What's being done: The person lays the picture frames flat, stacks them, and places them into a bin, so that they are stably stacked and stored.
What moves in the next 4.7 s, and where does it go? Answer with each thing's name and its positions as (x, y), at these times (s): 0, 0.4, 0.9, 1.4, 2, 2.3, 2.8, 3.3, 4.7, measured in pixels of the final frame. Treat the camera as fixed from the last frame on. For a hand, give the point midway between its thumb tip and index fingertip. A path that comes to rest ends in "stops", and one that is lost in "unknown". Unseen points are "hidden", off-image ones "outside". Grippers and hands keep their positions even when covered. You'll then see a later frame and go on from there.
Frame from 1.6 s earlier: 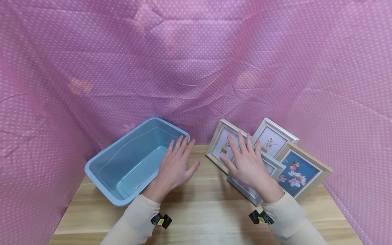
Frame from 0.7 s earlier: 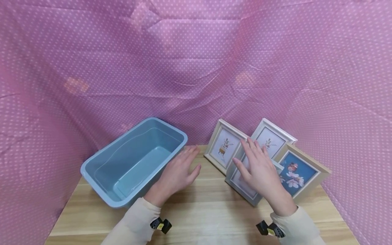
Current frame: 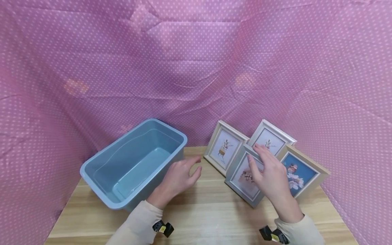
left hand: (199, 163) (202, 166) (206, 170) (209, 171) (215, 174) (217, 176) (221, 178) (225, 178) (226, 178)
right hand: (248, 152) (254, 152) (260, 153) (270, 157) (276, 160) (278, 163) (279, 166) (277, 168) (278, 170)

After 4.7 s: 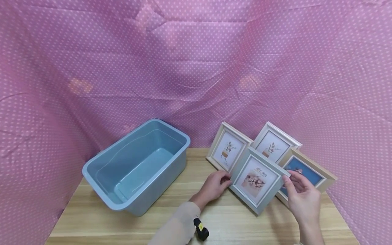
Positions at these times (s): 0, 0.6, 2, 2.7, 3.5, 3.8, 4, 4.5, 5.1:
grey picture frame with pink flower print: (256, 180) (254, 182) (242, 183) (234, 180) (224, 176) (222, 176) (220, 175) (219, 176) (218, 177)
left hand: (229, 180) (227, 183) (215, 190) (208, 190) (200, 189) (199, 189) (197, 188) (197, 180) (199, 179)
right hand: (283, 174) (282, 173) (267, 166) (257, 160) (245, 153) (242, 153) (240, 152) stops

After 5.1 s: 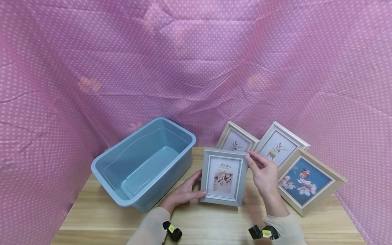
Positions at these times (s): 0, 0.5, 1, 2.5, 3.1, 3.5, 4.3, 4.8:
grey picture frame with pink flower print: (224, 177) (224, 177) (225, 177) (223, 177) (222, 178) (222, 180) (223, 185) (222, 187)
left hand: (204, 178) (204, 179) (204, 184) (196, 192) (193, 190) (191, 189) (190, 185) (189, 182)
right hand: (244, 154) (244, 154) (246, 154) (247, 158) (249, 162) (250, 168) (253, 181) (254, 190)

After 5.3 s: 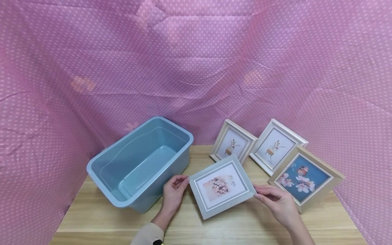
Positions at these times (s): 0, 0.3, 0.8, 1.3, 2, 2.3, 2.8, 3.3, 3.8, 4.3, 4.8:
grey picture frame with pink flower print: (220, 186) (220, 186) (220, 188) (220, 189) (221, 193) (221, 193) stops
left hand: (185, 178) (185, 176) (186, 175) (188, 175) (190, 176) (190, 177) (192, 178) (193, 179) (192, 179) (192, 177) (193, 173)
right hand: (252, 193) (251, 195) (248, 200) (249, 203) (246, 205) (246, 206) (247, 209) (247, 210) (245, 209) (245, 203) (247, 187)

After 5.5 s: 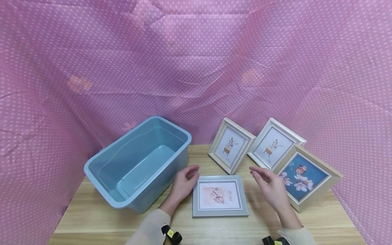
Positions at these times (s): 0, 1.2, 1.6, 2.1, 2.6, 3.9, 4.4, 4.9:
left hand: (195, 169) (203, 161) (204, 160) stops
right hand: (249, 170) (254, 144) (251, 141) (248, 139) (250, 138) (258, 129) (255, 129) (251, 130)

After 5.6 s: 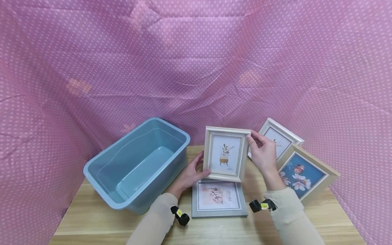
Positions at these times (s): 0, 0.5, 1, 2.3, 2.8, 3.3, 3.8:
left hand: (206, 158) (205, 159) (207, 162) (202, 171) (200, 175) (200, 176) (196, 176)

